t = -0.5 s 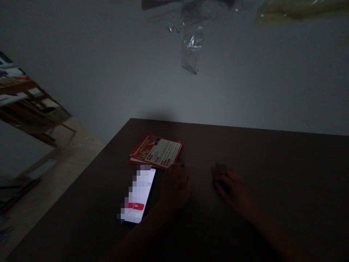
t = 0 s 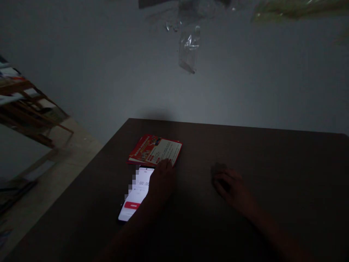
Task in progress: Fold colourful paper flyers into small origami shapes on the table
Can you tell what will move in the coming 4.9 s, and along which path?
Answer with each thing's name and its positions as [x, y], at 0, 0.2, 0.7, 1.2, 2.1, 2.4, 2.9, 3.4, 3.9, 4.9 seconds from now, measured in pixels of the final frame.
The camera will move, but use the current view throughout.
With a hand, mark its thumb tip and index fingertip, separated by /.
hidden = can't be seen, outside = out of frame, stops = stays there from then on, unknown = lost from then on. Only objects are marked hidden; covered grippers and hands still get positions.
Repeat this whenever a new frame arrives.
colourful paper flyer: [156, 151] [158, 151] [159, 152] [183, 159] [215, 184] [219, 187] [232, 201] [231, 201] [229, 202] [226, 200]
left hand: [172, 169]/[175, 168] [171, 168]/[174, 168] [173, 166]/[175, 164] [191, 182]/[196, 181] [210, 209]/[211, 192] [206, 208]/[211, 194] [210, 218]/[220, 205] [209, 212]/[217, 188] [227, 227]/[231, 205] [217, 224]/[225, 205]
right hand: [217, 182]/[214, 180] [217, 182]/[215, 180] [218, 182]/[214, 180] [218, 181]/[216, 171] [243, 212]/[235, 205] [244, 214]/[242, 213] [243, 201]/[242, 201] [237, 194]/[236, 195] [232, 191]/[231, 190] [236, 220]/[233, 204]

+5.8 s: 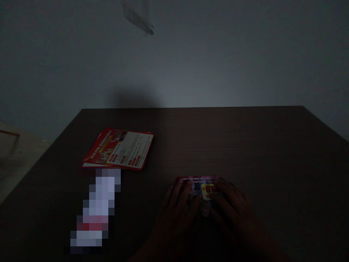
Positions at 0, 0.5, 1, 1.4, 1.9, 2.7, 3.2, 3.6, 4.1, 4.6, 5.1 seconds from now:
left hand: [195, 219]/[202, 198] [194, 218]/[201, 198] [196, 220]/[201, 198] [196, 212]/[203, 197] [200, 211]/[203, 196] [201, 221]/[203, 197] [187, 222]/[202, 197] [176, 218]/[200, 201] [169, 214]/[198, 204] [182, 227]/[198, 204] [188, 224]/[196, 199]
right hand: [213, 210]/[210, 195] [213, 211]/[209, 194] [213, 210]/[209, 193] [209, 205]/[209, 192] [209, 204]/[209, 191] [210, 211]/[209, 191] [217, 212]/[211, 190] [224, 212]/[213, 191] [232, 213]/[217, 192] [232, 218]/[220, 191] [230, 225]/[218, 191]

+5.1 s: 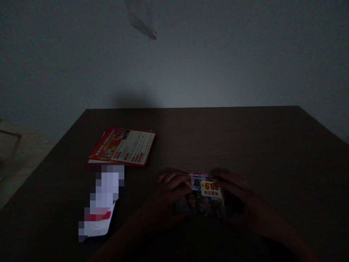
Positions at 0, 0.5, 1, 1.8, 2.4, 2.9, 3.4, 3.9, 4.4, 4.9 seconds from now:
colourful paper flyer: [200, 194] [198, 189] [203, 183] [194, 180] [198, 183] [200, 186] [198, 190] [195, 191] stops
left hand: [188, 214]/[196, 191] [190, 212]/[192, 197] [181, 193]/[187, 191] [178, 179]/[178, 181] [182, 185]/[181, 187] [182, 190]/[181, 198] [181, 193]/[180, 198] [181, 191]/[186, 188] [179, 195]/[184, 183] [180, 211]/[183, 177]
right hand: [227, 215]/[215, 184] [226, 207]/[215, 185] [226, 193]/[220, 182] [222, 193]/[221, 185] [221, 196]/[214, 182] [223, 194]/[214, 182] [216, 193]/[209, 183] [214, 197]/[207, 190] [214, 199]/[207, 192] [215, 201]/[207, 194]

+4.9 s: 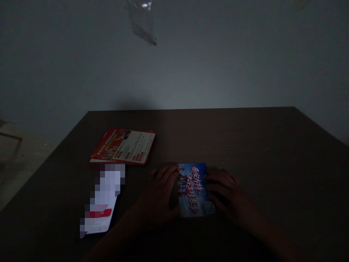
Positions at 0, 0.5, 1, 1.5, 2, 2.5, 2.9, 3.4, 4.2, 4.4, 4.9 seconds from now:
colourful paper flyer: [195, 189] [195, 193] [195, 193] [195, 189] [194, 189] [195, 187] [196, 185] [198, 183] [201, 189] [198, 179] [200, 181]
left hand: [179, 206]/[182, 174] [184, 209]/[184, 181] [184, 225]/[188, 195] [184, 214]/[187, 200] [179, 202]/[185, 196] [171, 196]/[183, 184] [172, 187]/[181, 180] [174, 189]/[181, 185] [178, 196]/[182, 191] [177, 195]/[181, 194] [176, 191]/[178, 194]
right hand: [213, 196]/[206, 190] [210, 195]/[203, 188] [209, 193]/[201, 184] [211, 198]/[204, 185] [214, 195]/[204, 188] [216, 190]/[206, 187] [219, 187]/[212, 183] [217, 193]/[213, 185] [219, 198]/[218, 189] [217, 193]/[215, 191] [215, 194]/[214, 192]

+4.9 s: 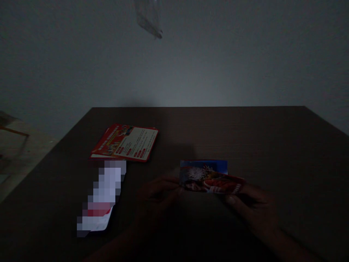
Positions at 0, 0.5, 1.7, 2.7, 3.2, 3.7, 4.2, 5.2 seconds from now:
colourful paper flyer: [207, 178] [208, 178] [208, 182] [208, 183] [208, 185] [210, 184] [203, 215] [209, 220]
left hand: [180, 189]/[183, 192] [181, 190]/[184, 194] [182, 195]/[186, 199] [184, 194]/[188, 200] [185, 199]/[183, 210] [180, 195]/[174, 180] [184, 213]/[189, 208] [197, 199]/[195, 205]
right hand: [224, 195]/[224, 191] [227, 192]/[226, 195] [228, 195]/[228, 202] [226, 195]/[228, 201] [226, 197]/[228, 203] [231, 190]/[234, 198] [215, 210]/[215, 212] [215, 196]/[217, 202]

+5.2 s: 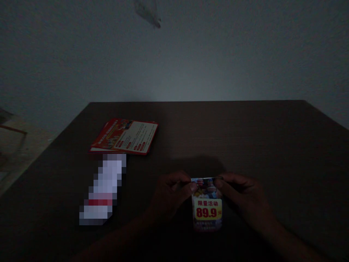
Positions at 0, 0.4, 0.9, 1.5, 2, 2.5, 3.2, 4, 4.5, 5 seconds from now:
colourful paper flyer: [207, 205] [208, 205] [207, 206] [206, 209] [204, 215] [205, 214] [203, 217] [203, 214] [202, 211] [201, 204]
left hand: [195, 185]/[194, 191] [197, 183]/[199, 187] [197, 182]/[198, 189] [196, 182]/[194, 191] [204, 183]/[205, 190] [202, 181]/[204, 189] [205, 177]/[205, 184] [201, 173]/[201, 181] [199, 171]/[200, 179] [194, 167]/[195, 174]
right hand: [213, 182]/[214, 187] [214, 183]/[214, 186] [215, 184]/[212, 185] [215, 184]/[217, 194] [208, 186]/[210, 195] [210, 185]/[209, 192] [204, 188]/[202, 193] [203, 190]/[198, 189] [205, 188]/[204, 174] [210, 187]/[226, 193]

